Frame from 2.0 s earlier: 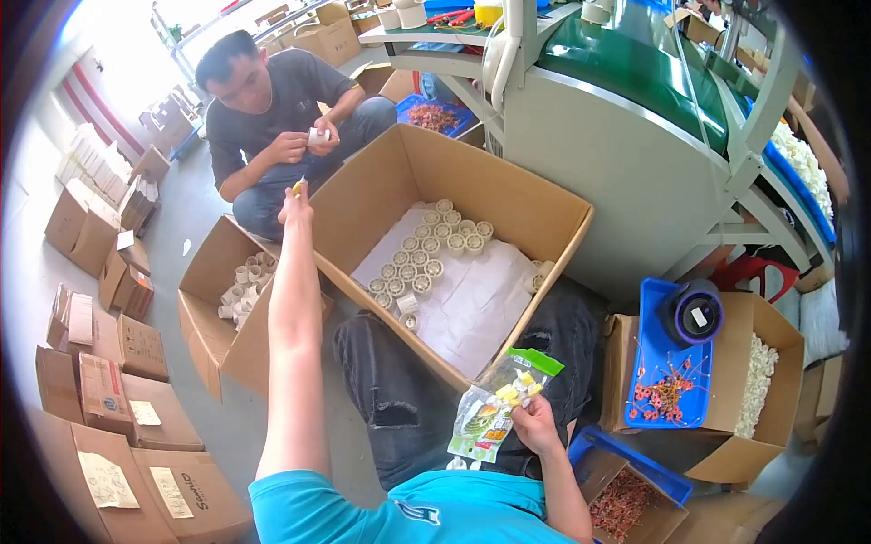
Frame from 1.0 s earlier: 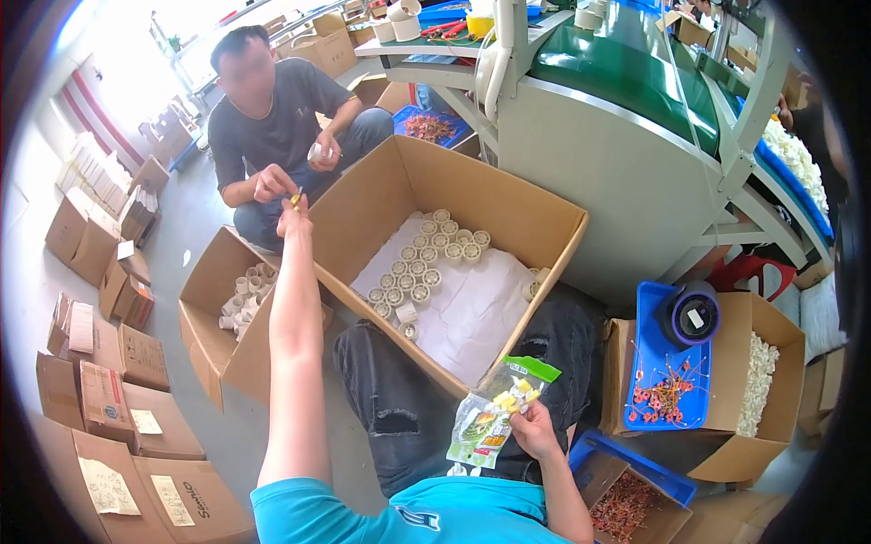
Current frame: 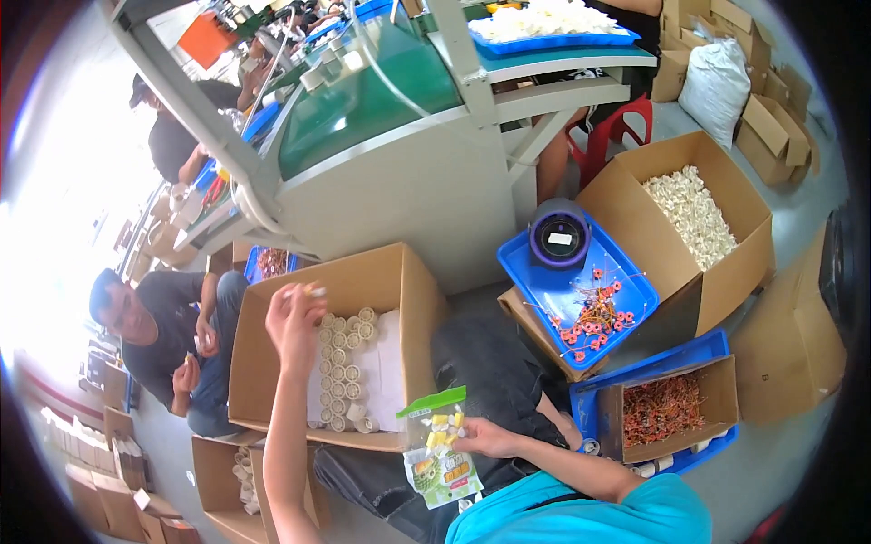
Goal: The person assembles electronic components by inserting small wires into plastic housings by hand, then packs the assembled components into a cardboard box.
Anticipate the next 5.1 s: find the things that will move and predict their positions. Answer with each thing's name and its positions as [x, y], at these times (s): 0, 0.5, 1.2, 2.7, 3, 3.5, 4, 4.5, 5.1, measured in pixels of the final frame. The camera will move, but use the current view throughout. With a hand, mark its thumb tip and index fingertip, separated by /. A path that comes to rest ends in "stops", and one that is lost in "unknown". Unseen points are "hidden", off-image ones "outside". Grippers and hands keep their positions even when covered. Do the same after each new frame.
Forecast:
green and clear candy bag: [440, 449] [436, 440] [457, 442] [466, 425] [489, 406] [461, 269] hidden hidden hidden
yellow wrapped candy: [316, 292] [547, 34] [563, 12] hidden hidden hidden hidden hidden hidden
left hand: [298, 288]/[300, 283] [553, 19]/[543, 27] [559, 5]/[555, 7] [447, 441]/[447, 415] [466, 415]/[464, 393] [450, 276]/[447, 273] [488, 278]/[484, 278] [514, 288]/[520, 283] [458, 289]/[456, 283]
right hand: [450, 445]/[438, 433] [443, 441]/[429, 433] [453, 434]/[436, 425] [478, 428]/[466, 406] [500, 410]/[488, 388] [502, 376]/[508, 342] [500, 410]/[503, 394] [495, 406]/[496, 393] [506, 396]/[505, 380]

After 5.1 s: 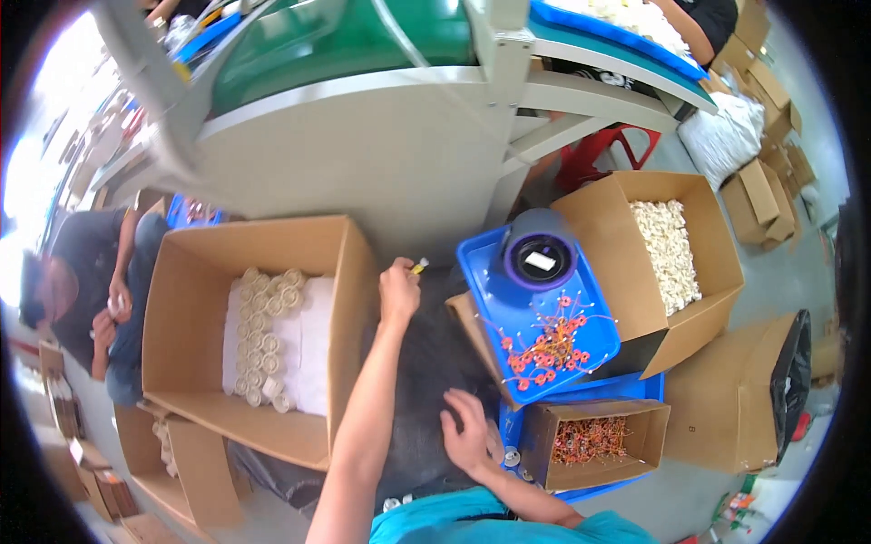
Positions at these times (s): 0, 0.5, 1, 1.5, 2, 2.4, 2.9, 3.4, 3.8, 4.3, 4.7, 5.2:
yellow candy with clear wrapper: [418, 268] [385, 460] [385, 512] [387, 483] [377, 474] [379, 474] [374, 490] outside outside [773, 395] hidden hidden
left hand: [411, 275]/[411, 266] [379, 464]/[372, 459] [381, 517]/[387, 519] [384, 488]/[377, 490] [371, 482]/[365, 486] [371, 483]/[364, 480] [367, 490]/[364, 488] outside outside [296, 387]/[273, 359] [235, 314]/[237, 293] [286, 303]/[284, 291]
right hand: [447, 413]/[448, 397] [396, 458]/[393, 451] [390, 502]/[391, 504] [397, 483]/[399, 476] [402, 472]/[395, 454] [397, 478]/[392, 475] [382, 499]/[380, 501] outside outside [777, 413]/[780, 406] [791, 367]/[801, 358] [574, 440]/[579, 427]

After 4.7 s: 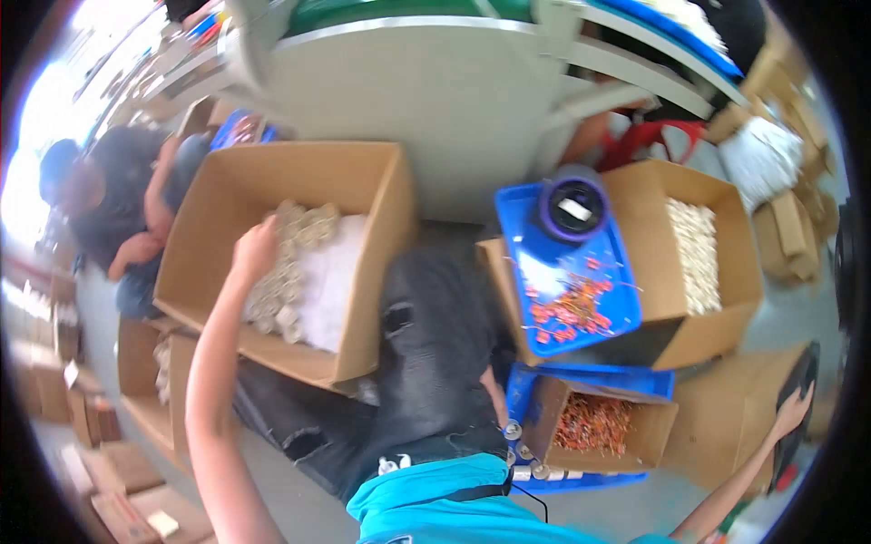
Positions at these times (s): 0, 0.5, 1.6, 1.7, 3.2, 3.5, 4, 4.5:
white cylindrical plastic housing: hidden hidden [275, 232] [262, 243] [272, 407] [267, 426] [282, 349] [285, 347]
small wired red component: hidden hidden [601, 301] [597, 298] [312, 384] [313, 380] [281, 332] [267, 330]
left hand: [268, 241]/[273, 221] [318, 247]/[317, 236] [257, 238]/[269, 224] [250, 248]/[263, 231] [307, 425]/[282, 390] [303, 450]/[276, 406] [310, 350]/[270, 313] [310, 353]/[275, 314]
right hand: [803, 390]/[813, 382] [581, 421]/[588, 407] [596, 299]/[596, 296] [595, 297]/[594, 296] [329, 388]/[315, 377] [327, 378]/[313, 368] [322, 342]/[297, 318] [306, 360]/[277, 328]

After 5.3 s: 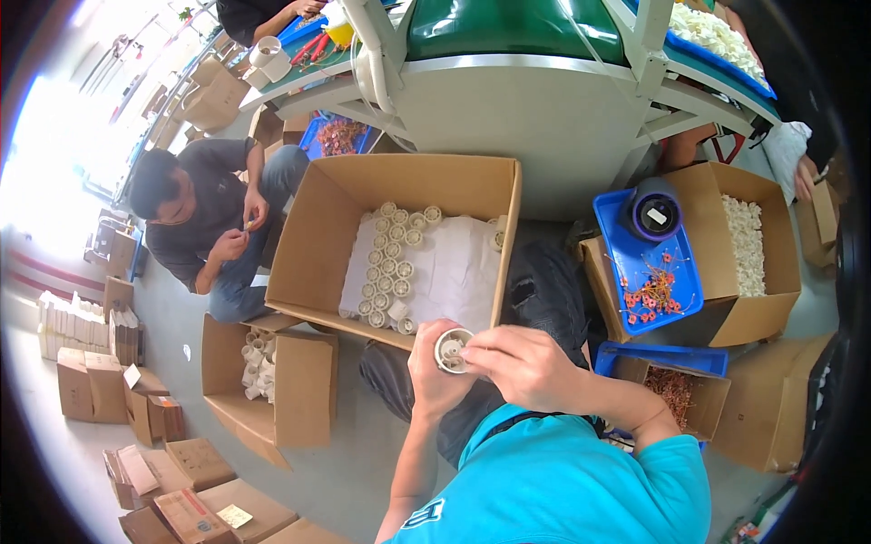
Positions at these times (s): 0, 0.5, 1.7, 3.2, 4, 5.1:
white cylindrical plastic housing: [456, 351] [469, 374] [491, 328] [477, 334] [424, 8] outside
left hand: [480, 349]/[452, 327] [485, 363]/[461, 346] [504, 324]/[490, 302] [488, 330]/[472, 307] [441, 20]/[411, 4] [412, 255]/[405, 244]
right hand: [478, 377]/[468, 358] [469, 382]/[461, 374] [496, 333]/[492, 319] [481, 335]/[467, 326] [609, 305]/[613, 285] [655, 343]/[664, 327]

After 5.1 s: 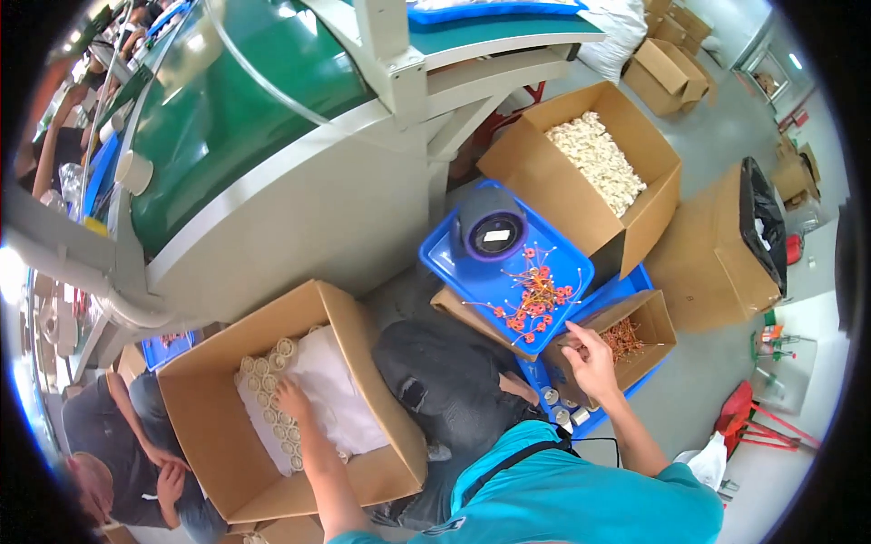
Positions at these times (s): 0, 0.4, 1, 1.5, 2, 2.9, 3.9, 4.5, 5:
white cylindrical plastic housing: hidden [260, 376] [403, 466] [386, 496] [405, 511] [369, 503] [378, 496] stops
small wired red component: hidden [541, 248] [527, 269] [401, 448] [400, 473] [373, 513] hidden hidden hidden
left hand: [296, 382]/[284, 376] [264, 389]/[245, 378] [413, 465]/[396, 430] [418, 493]/[386, 477] [423, 502]/[395, 497] [389, 476]/[344, 485] [386, 472]/[351, 482] stops
right hand: [568, 348]/[568, 327] [544, 249]/[545, 237] [535, 261]/[535, 256] [417, 450]/[404, 442] [408, 471]/[393, 465] [391, 505]/[377, 508] [384, 503]/[368, 502] stops

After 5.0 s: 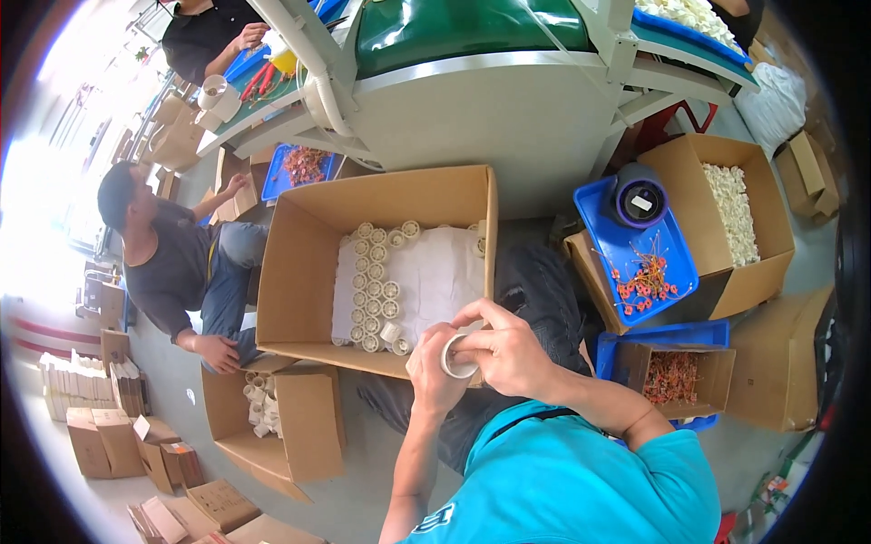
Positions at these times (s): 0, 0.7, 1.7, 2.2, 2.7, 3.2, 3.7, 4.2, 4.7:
white cylindrical plastic housing: [461, 355] [474, 295] outside stops
white cylindrical plastic housing: hidden hidden hidden hidden [397, 240] [456, 311] [457, 318] stops
small wired red component: hidden hidden hidden hidden [656, 260] [672, 250] [678, 248] [678, 263] hidden
left hand: [473, 345]/[451, 328] [486, 301]/[461, 266] [413, 220]/[398, 208] [391, 305]/[381, 286] [388, 251]/[390, 234] [465, 317]/[461, 290] [458, 319]/[467, 307] stops
right hand: [463, 357]/[453, 349] [507, 306]/[500, 288] [654, 269]/[656, 257] [667, 263]/[670, 256] [659, 260]/[662, 256] [678, 248]/[680, 241] [685, 246]/[690, 237] [687, 257]/[692, 244] [651, 257]/[659, 240]

